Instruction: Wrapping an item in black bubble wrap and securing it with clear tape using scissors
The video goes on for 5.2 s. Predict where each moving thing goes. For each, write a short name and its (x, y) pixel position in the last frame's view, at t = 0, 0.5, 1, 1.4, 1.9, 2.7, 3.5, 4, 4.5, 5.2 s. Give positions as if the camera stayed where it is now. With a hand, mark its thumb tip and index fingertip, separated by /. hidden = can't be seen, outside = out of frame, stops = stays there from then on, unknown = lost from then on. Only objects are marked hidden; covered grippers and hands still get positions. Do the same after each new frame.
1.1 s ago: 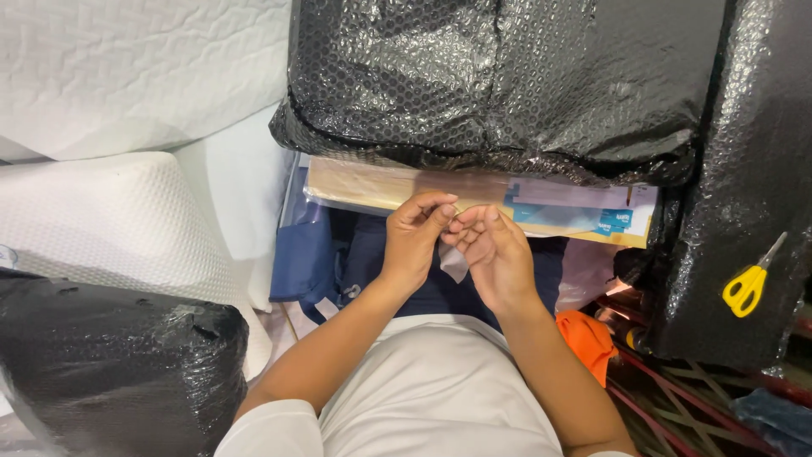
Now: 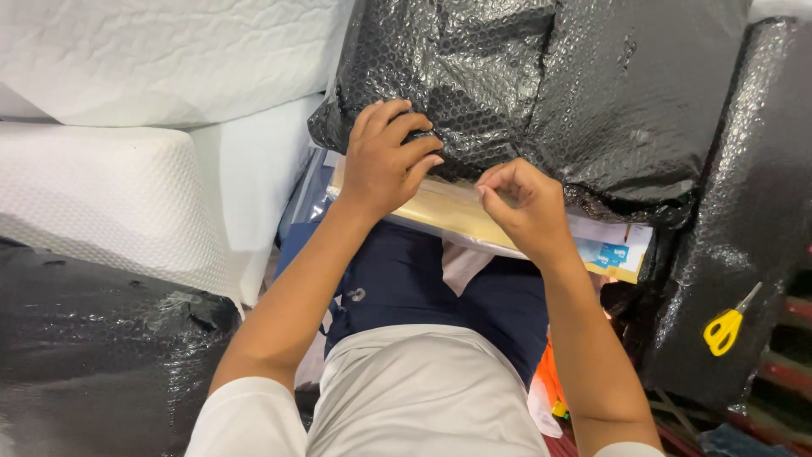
black bubble-wrapped package: (533, 95) (533, 95) (533, 95) (533, 95) (533, 95) (533, 95) (573, 85) (552, 97) (410, 136) (39, 395)
piece of clear tape: (475, 185) (447, 172) (449, 157) (451, 150) (450, 146) hidden hidden hidden hidden hidden
left hand: (444, 152)/(436, 145) (435, 150)/(431, 145) (438, 158)/(430, 144) (442, 156)/(430, 142) (443, 157)/(432, 143) (450, 155)/(438, 144) (364, 89)/(361, 60) (413, 31)/(367, 5) (173, 212)/(127, 188) outside
right hand: (477, 190)/(486, 189) (462, 170)/(464, 162) (458, 158)/(461, 150) (463, 145)/(465, 141) (460, 145)/(475, 119) (511, 141)/(521, 133) (716, 158)/(747, 157) unknown

